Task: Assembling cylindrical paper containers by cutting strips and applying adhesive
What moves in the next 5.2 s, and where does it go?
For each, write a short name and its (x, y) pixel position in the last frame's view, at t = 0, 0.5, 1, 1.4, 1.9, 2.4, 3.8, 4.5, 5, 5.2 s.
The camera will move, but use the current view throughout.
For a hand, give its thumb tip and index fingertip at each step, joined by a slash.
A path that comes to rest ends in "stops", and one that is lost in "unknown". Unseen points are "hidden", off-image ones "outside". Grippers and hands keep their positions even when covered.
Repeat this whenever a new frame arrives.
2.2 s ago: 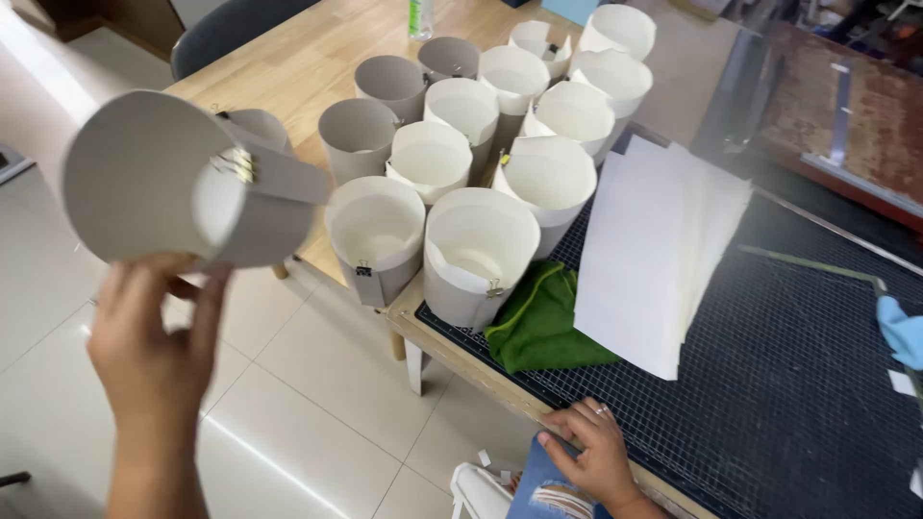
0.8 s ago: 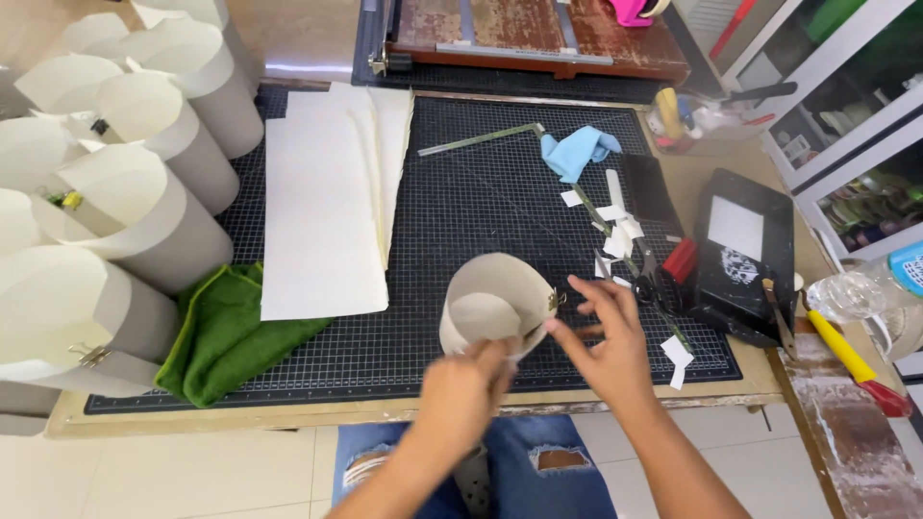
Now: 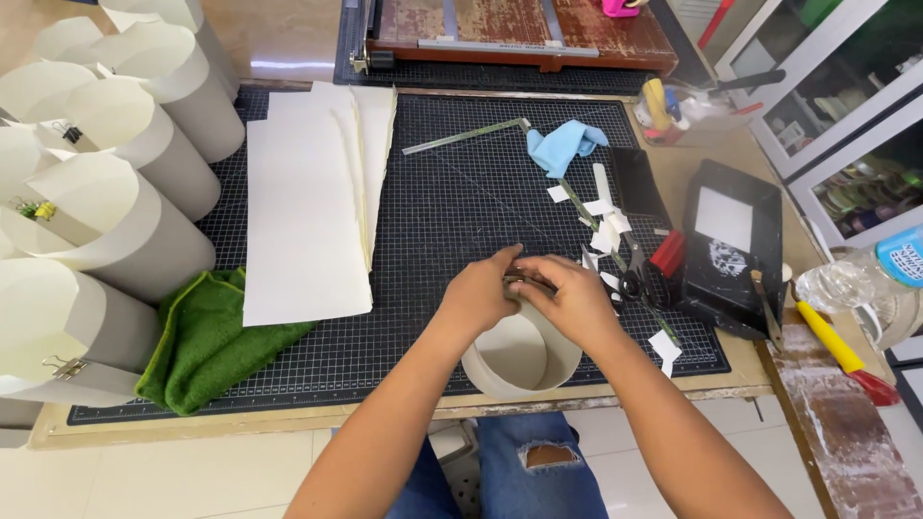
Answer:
grey cardboard cylinder container: (521, 346) (522, 336) (523, 341) (522, 338) (527, 327) (528, 326) (490, 270) stops
metal binder clip: (515, 278) (558, 234) hidden hidden hidden hidden hidden hidden hidden hidden
grey cardboard strip: hidden hidden (526, 281) (533, 262) (542, 238) (568, 257) (572, 259) (577, 316) (582, 324) (583, 322)
grey cardboard strip: hidden hidden hidden hidden hidden (487, 268) (572, 364) (571, 322) (579, 326) (581, 325)
left hand: (512, 307)/(517, 251) (505, 292)/(514, 259) (512, 296)/(514, 245) (497, 311)/(491, 246) (500, 287)/(502, 238) (501, 281)/(512, 274) (546, 341)/(554, 330) (581, 311)/(587, 306) (592, 307)/(587, 312) (597, 307)/(592, 312)
right hand: (514, 284)/(513, 263) (564, 241)/(563, 226) (513, 292)/(518, 260) (508, 285)/(512, 280) (563, 231)/(566, 223) (596, 264)/(594, 246) (586, 257)/(613, 247) (598, 302)/(589, 292) (599, 322)/(589, 306) (592, 324)/(593, 304)

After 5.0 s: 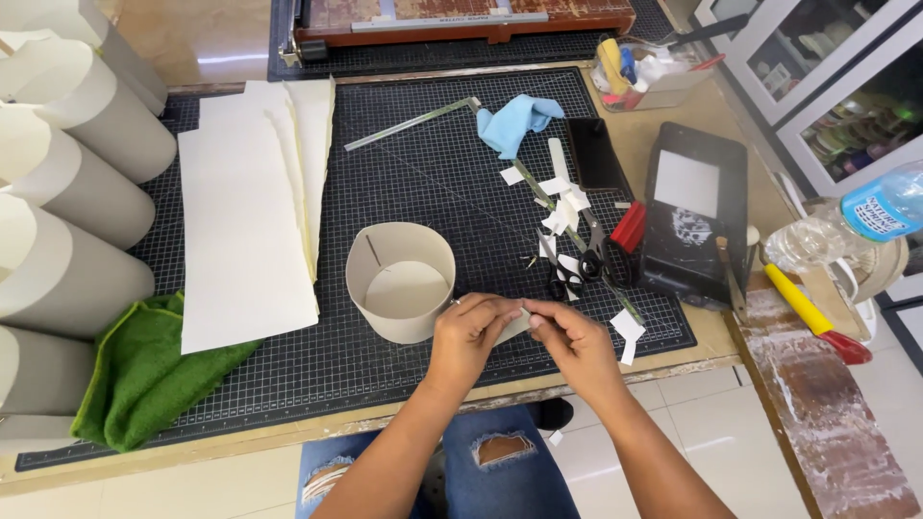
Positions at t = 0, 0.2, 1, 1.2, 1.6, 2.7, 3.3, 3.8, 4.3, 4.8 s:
grey cardboard strip: (513, 326) (515, 324) (496, 354) (488, 358) (483, 366) (509, 371) (524, 369) (523, 356) (525, 343) (523, 343)
grey cardboard strip: (511, 329) (512, 327) (496, 354) (488, 358) (483, 366) (509, 371) (524, 369) (523, 356) (525, 343) (523, 343)
large black-handled scissors: (601, 245) (601, 245) (601, 245) (601, 245) (596, 245) (578, 423) (585, 411) (586, 394) (582, 384) (582, 387)
left hand: (521, 308)/(516, 314) (524, 308)/(519, 315) (508, 346)/(507, 342) (503, 348)/(501, 345) (495, 350)/(495, 351) (538, 358)/(543, 358) (560, 365)/(561, 366) (559, 354)/(559, 357) (563, 337)/(558, 345) (528, 360)/(554, 333)
right hand: (534, 321)/(523, 304) (528, 324)/(528, 302) (560, 303)/(560, 293) (574, 279)/(577, 271) (592, 266)/(612, 252) (570, 451)/(561, 450) (570, 438)/(574, 449) (567, 412)/(569, 429) (566, 406)/(570, 420) (564, 405)/(564, 419)

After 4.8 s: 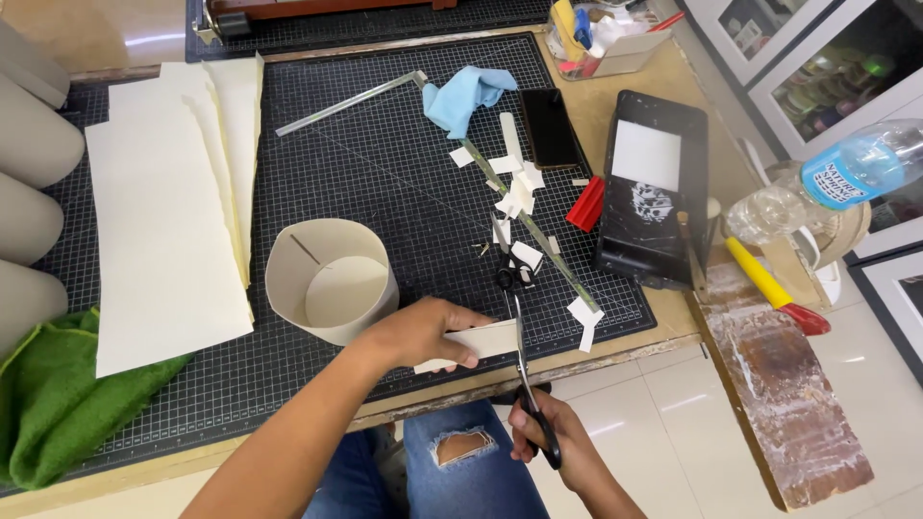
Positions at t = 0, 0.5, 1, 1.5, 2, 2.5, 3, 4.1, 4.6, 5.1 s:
grey cardboard strip: (467, 347) (459, 355) (458, 355) (467, 355) (478, 338) (483, 331) (485, 338) (487, 319) (498, 310) (498, 310)
grey cardboard strip: (467, 347) (459, 355) (458, 355) (467, 355) (478, 338) (483, 331) (485, 338) (487, 319) (498, 310) (498, 310)
large black-handled scissors: (529, 392) (523, 396) (522, 397) (530, 387) (537, 365) (540, 358) (540, 367) (563, 370) (575, 269) (561, 260)
left hand: (472, 366)/(501, 334) (501, 345)/(497, 351) (501, 350)/(500, 355) (506, 349)/(507, 355) (513, 332)/(515, 335) (518, 326)/(518, 330) (519, 337)/(522, 342) (511, 301)/(520, 302) (513, 270)/(514, 251) (541, 429)/(574, 410)
right hand: (511, 412)/(515, 424) (505, 417)/(509, 430) (503, 419)/(508, 430) (514, 408)/(525, 420) (524, 383)/(534, 399) (527, 376)/(530, 395) (530, 377)/(524, 399) (539, 385)/(541, 387) (557, 314)/(586, 302) (557, 292)/(558, 271)

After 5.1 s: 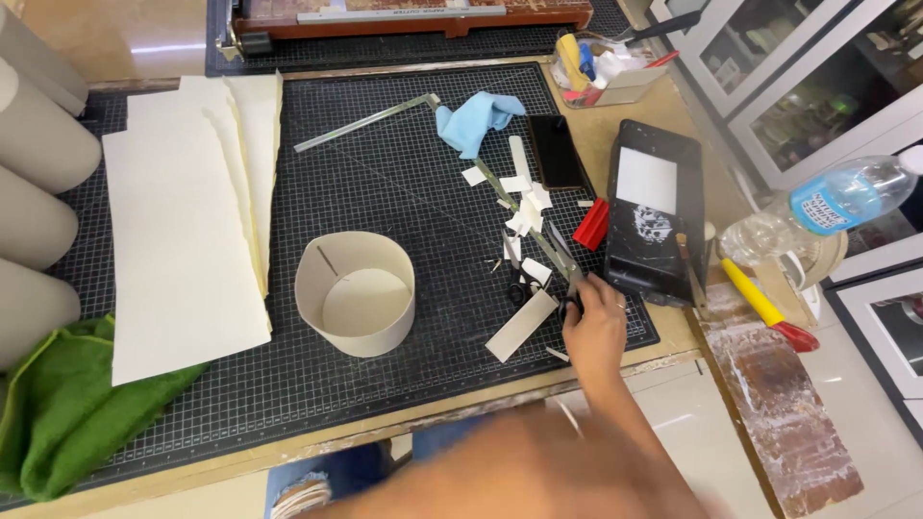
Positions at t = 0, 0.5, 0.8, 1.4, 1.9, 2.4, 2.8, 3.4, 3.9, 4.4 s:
grey cardboard cylinder container: (355, 293) (355, 293) (355, 292) (341, 328) (356, 308) (449, 326) (485, 294) (521, 279) (402, 199) (524, 283)
left hand: (587, 421)/(617, 403) outside (209, 420)/(214, 375) (348, 456)/(186, 366) (316, 464)/(164, 320) (367, 475)/(324, 301) (436, 385)/(394, 253) (514, 403)/(427, 243) (453, 342)/(281, 229) (491, 385)/(486, 352)
right hand: (567, 305)/(569, 284) (458, 307)/(452, 284) (354, 351)/(363, 324) (386, 353)/(378, 329) (469, 384)/(434, 419) (511, 393)/(516, 339) (574, 367)/(592, 308) (521, 334)/(516, 310) (520, 341)/(513, 339) (670, 292)/(578, 237)

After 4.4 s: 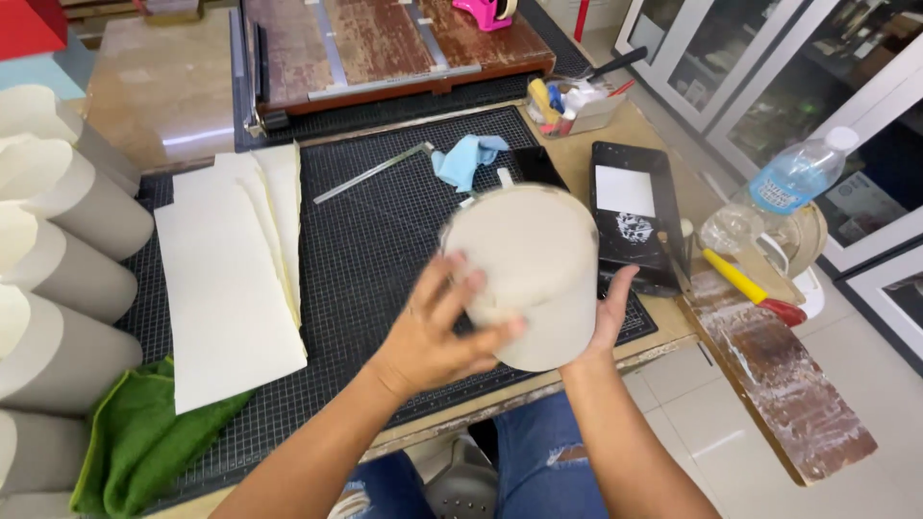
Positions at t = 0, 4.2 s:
thin glue brush: (674, 265) (654, 175)
right hand: (636, 260)/(560, 229) (660, 159)/(664, 164)

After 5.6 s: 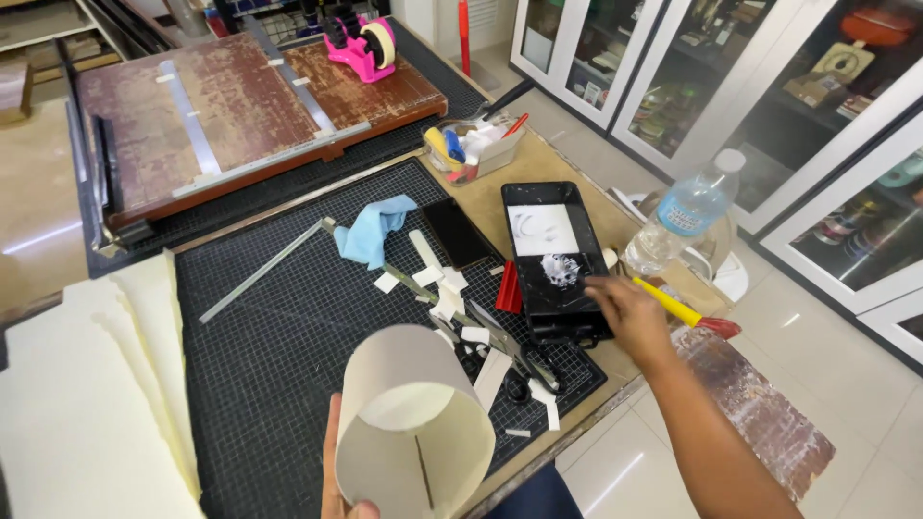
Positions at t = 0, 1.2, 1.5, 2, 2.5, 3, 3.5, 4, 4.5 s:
grey cardboard cylinder container: (412, 421) (346, 413) (340, 450) (337, 465) (366, 460) (369, 456) (370, 464) (378, 472) (390, 450)
thin glue brush: (591, 284) (584, 345) (465, 497) (407, 498) (423, 483) (418, 456) (433, 503) (428, 471) hidden
left hand: (372, 506)/(331, 400) (326, 477)/(242, 400) outside/(215, 423) outside/(221, 433) outside/(276, 401) outside/(294, 390) outside/(296, 389) outside/(331, 380) (408, 503)/(362, 373)
right hand: (585, 291)/(584, 286) (646, 375)/(630, 374) (512, 516)/(492, 490) outside outside/(445, 514) (445, 493)/(433, 483) outside (483, 498)/(446, 502) (449, 493)/(435, 482)

